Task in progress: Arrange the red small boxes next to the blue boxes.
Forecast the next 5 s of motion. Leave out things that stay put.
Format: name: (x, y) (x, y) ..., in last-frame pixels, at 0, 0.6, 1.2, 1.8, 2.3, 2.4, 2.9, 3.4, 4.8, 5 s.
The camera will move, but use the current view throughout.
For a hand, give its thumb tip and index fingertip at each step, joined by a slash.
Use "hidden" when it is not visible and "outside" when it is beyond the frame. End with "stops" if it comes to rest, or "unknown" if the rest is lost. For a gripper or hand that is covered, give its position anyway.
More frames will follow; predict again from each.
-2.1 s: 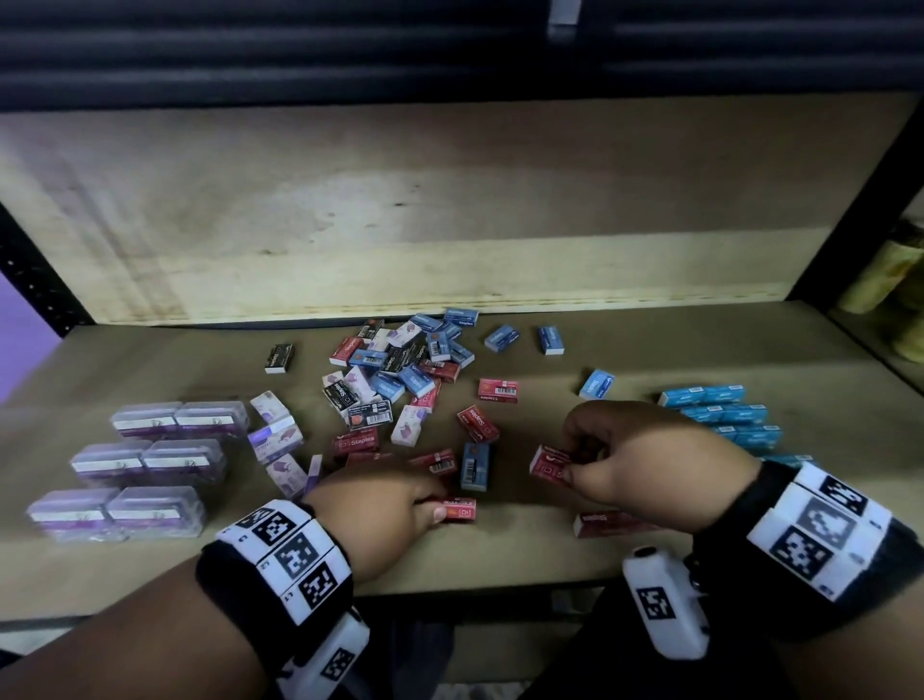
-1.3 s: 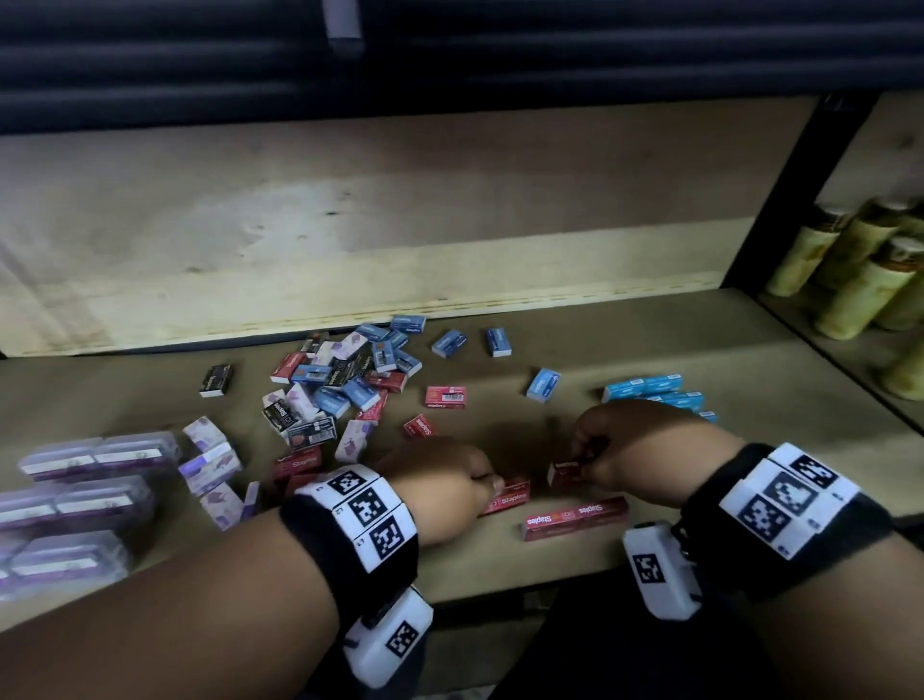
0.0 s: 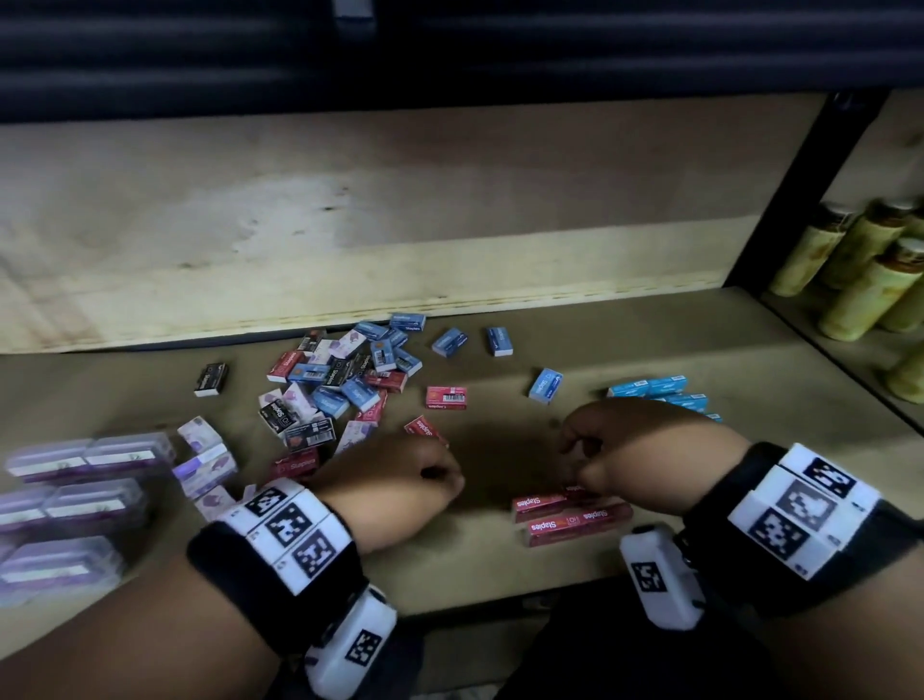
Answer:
red staples box: (424, 430) (424, 430) (420, 435) (425, 420) (493, 436) (500, 438) (529, 447) (562, 435) (579, 471) (576, 472)
red staples box: (380, 482) (380, 482) (380, 482) (380, 482) (380, 482) (380, 482) (379, 478) (424, 458) (534, 479) (527, 485)
left hand: (461, 480)/(469, 477) (350, 511)/(350, 471) (331, 520)/(326, 462) (340, 528)/(334, 475) (368, 509)/(369, 468) (373, 513)/(374, 475) (378, 487)/(361, 488) (407, 453)/(414, 453) (525, 474)/(530, 458) (497, 465)/(500, 446)
right hand: (568, 468)/(551, 452) (413, 439)/(398, 437) (417, 433)/(417, 428) (425, 409)/(412, 412) (502, 438)/(486, 431) (506, 443)/(490, 425) (529, 453)/(523, 434) (564, 437)/(554, 415) (586, 464)/(590, 472) (582, 452)/(581, 454)

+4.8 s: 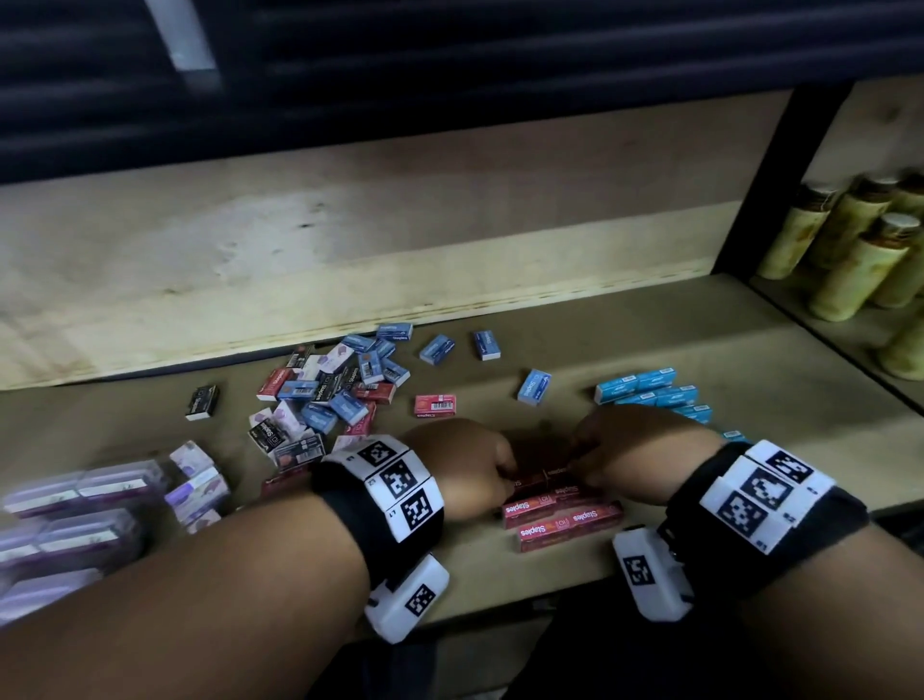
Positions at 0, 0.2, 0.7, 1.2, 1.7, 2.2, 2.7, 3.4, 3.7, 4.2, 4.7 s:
red staples box: (435, 406) (435, 406) (435, 406) (432, 405) (438, 410) (385, 405) (410, 458) (475, 448) (501, 435) (586, 506) (603, 545)
red staples box: hidden hidden (326, 498) (326, 498) (326, 498) (326, 498) (323, 500) (318, 501) (317, 488) (468, 522) (555, 553)
left hand: (514, 479)/(520, 461) (484, 472)/(488, 452) (321, 510)/(326, 494) (282, 526)/(273, 499) (275, 523)/(287, 507) (313, 549)/(280, 530) (313, 533)/(333, 516) (292, 515)/(298, 510) (301, 489)/(314, 493) (470, 522)/(444, 510) (536, 546)/(514, 540)
right hand: (574, 465)/(578, 473) (569, 454)/(569, 455) (461, 421)/(455, 405) (436, 409)/(444, 396) (441, 422)/(431, 396) (384, 409)/(399, 405) (426, 458)/(416, 454) (494, 457)/(471, 449) (524, 444)/(504, 440) (609, 513)/(580, 481) (629, 540)/(611, 508)

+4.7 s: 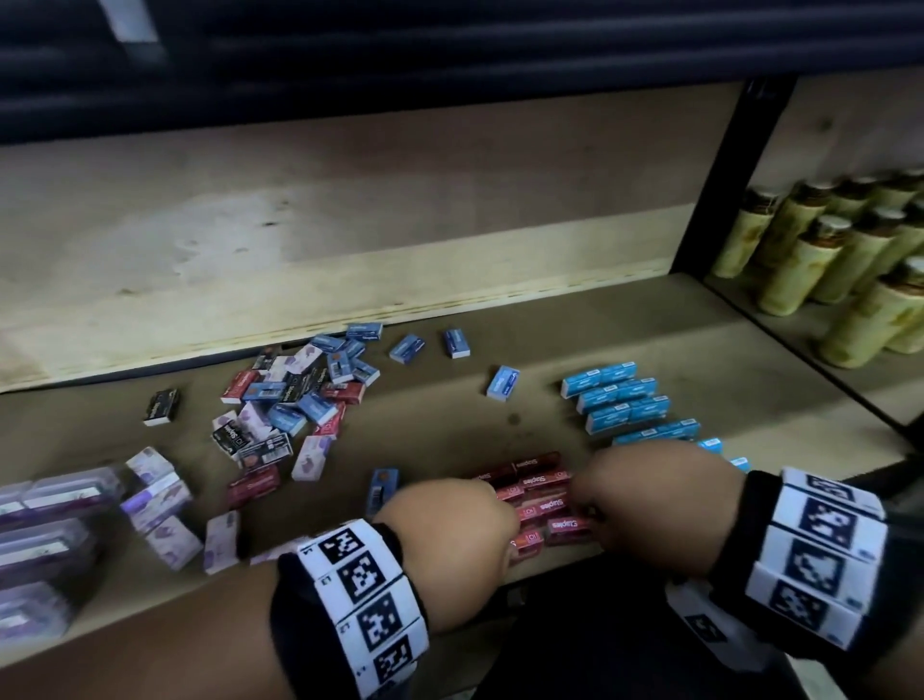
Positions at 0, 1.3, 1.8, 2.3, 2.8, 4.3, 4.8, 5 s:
red staples box: (329, 421) (329, 421) (329, 421) (329, 421) (329, 421) (325, 415) (410, 449) (427, 439)
dark blue staples box: (318, 408) (318, 408) (318, 408) (309, 404) (360, 422) (380, 434) stops
left hand: (505, 535)/(484, 531) (322, 517)/(315, 491) (242, 522)/(239, 487) (233, 524)/(223, 485) (234, 520)/(233, 494) (224, 489)/(217, 500) (254, 492)/(242, 483) (259, 492)/(244, 471)
right hand: (594, 524)/(576, 495) (402, 528)/(414, 502) (306, 432)/(336, 421) (297, 420)/(345, 404) (371, 421)/(393, 411) (323, 422)/(314, 399) (406, 456)/(410, 439) (427, 443)/(433, 433)

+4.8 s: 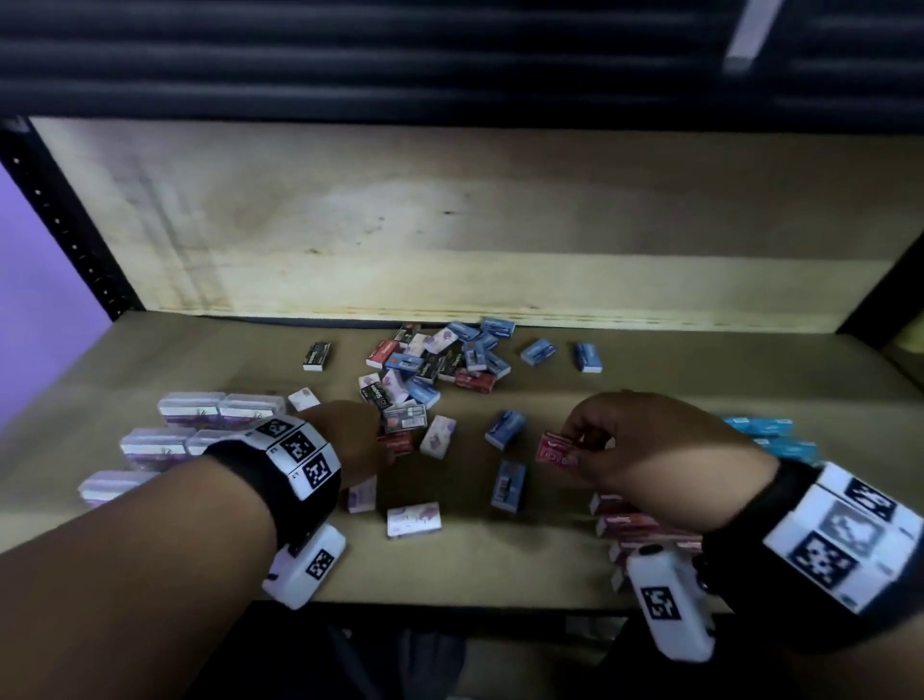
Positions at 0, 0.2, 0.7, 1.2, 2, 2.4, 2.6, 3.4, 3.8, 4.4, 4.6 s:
red staples box: (556, 450) (573, 445) (663, 420) (658, 461) (650, 470) stops
red staples box: (397, 443) (394, 445) (438, 441) (582, 458) (612, 467) stops
red staples box: (474, 380) (474, 380) (474, 380) (474, 380) (474, 380) (474, 380) (474, 380) (472, 380) (456, 400) stops
left hand: (389, 451)/(377, 440) (393, 452)/(381, 430) (431, 440)/(420, 447) (576, 455)/(570, 452) (602, 468)/(593, 461) (536, 448)/(518, 449) (480, 443)/(469, 444) (397, 459)/(405, 457) stops
right hand: (560, 456)/(564, 441) (581, 449)/(586, 441) (660, 428)/(671, 418) (676, 461)/(666, 457) (667, 458)/(650, 451) (620, 416)/(604, 403) (564, 399)/(546, 387) (482, 378)/(461, 370) (465, 392)/(440, 381) (462, 398)/(472, 393) (467, 391)/(482, 395)

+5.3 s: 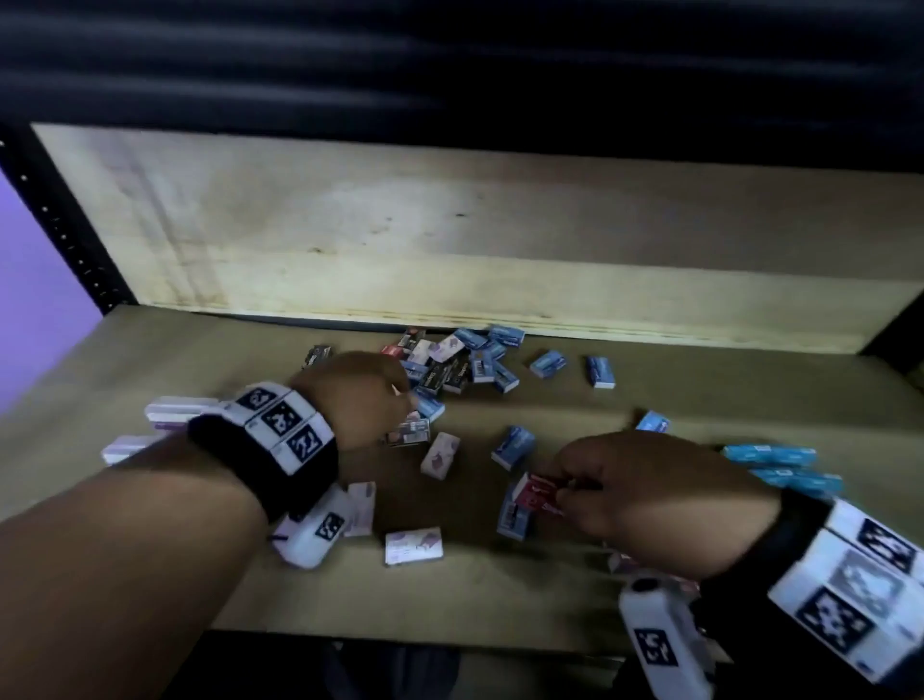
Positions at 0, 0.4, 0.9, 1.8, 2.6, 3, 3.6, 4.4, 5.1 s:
red staples box: (539, 494) (582, 491) (588, 495) (677, 456) (655, 476) (663, 477) stops
red staples box: (394, 351) (384, 359) (429, 371) (539, 399) (631, 467) (614, 480) stops
dark blue staples box: (651, 423) (651, 423) (651, 423) (651, 423) (651, 423) (651, 423) (651, 423) (656, 437) (672, 415)
left hand: (411, 395)/(405, 402) (386, 348)/(363, 350) (389, 368)/(367, 365) (540, 401)/(522, 399) (614, 464)/(608, 464) (604, 456)/(602, 439) (489, 511)/(492, 497) (483, 529)/(480, 493) (483, 521)/(486, 515)
right hand: (551, 498)/(545, 497) (591, 500)/(587, 506) (600, 496)/(604, 489) (681, 456)/(681, 448) (674, 472)/(670, 463) (696, 450)/(684, 444) (677, 424)/(650, 393) (664, 425)/(661, 422) (665, 415)/(666, 389)

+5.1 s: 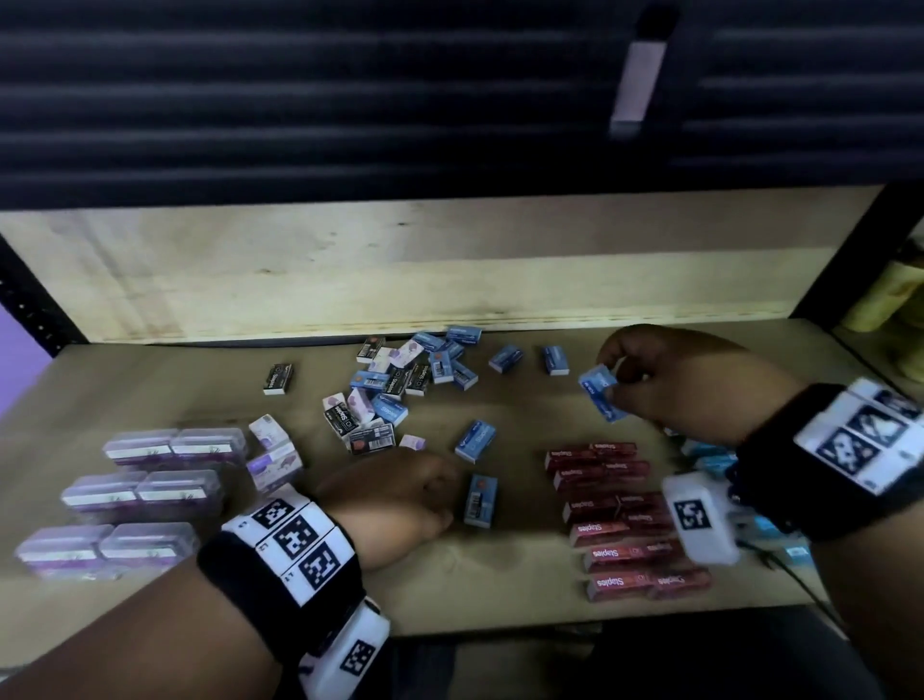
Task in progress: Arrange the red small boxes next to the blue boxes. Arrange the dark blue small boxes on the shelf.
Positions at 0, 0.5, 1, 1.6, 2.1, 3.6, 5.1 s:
dark blue staples box: (603, 393) (609, 465) (601, 472) (600, 480) (581, 490) (520, 564) (532, 563)
dark blue staples box: (479, 499) (479, 499) (479, 504) (483, 523) (501, 537) (474, 570) (466, 573)
left hand: (446, 513)/(448, 507) (447, 513)/(471, 487) (450, 515)/(497, 474) (461, 521)/(476, 499) (492, 525)/(485, 504) (462, 561)/(453, 538) (352, 525)/(345, 498)
right hand: (601, 393)/(600, 369) (612, 465)/(605, 434) (601, 460)/(589, 429) (601, 469)/(590, 436) (588, 501)/(582, 463) (541, 554)/(533, 539) (480, 444)/(456, 416)

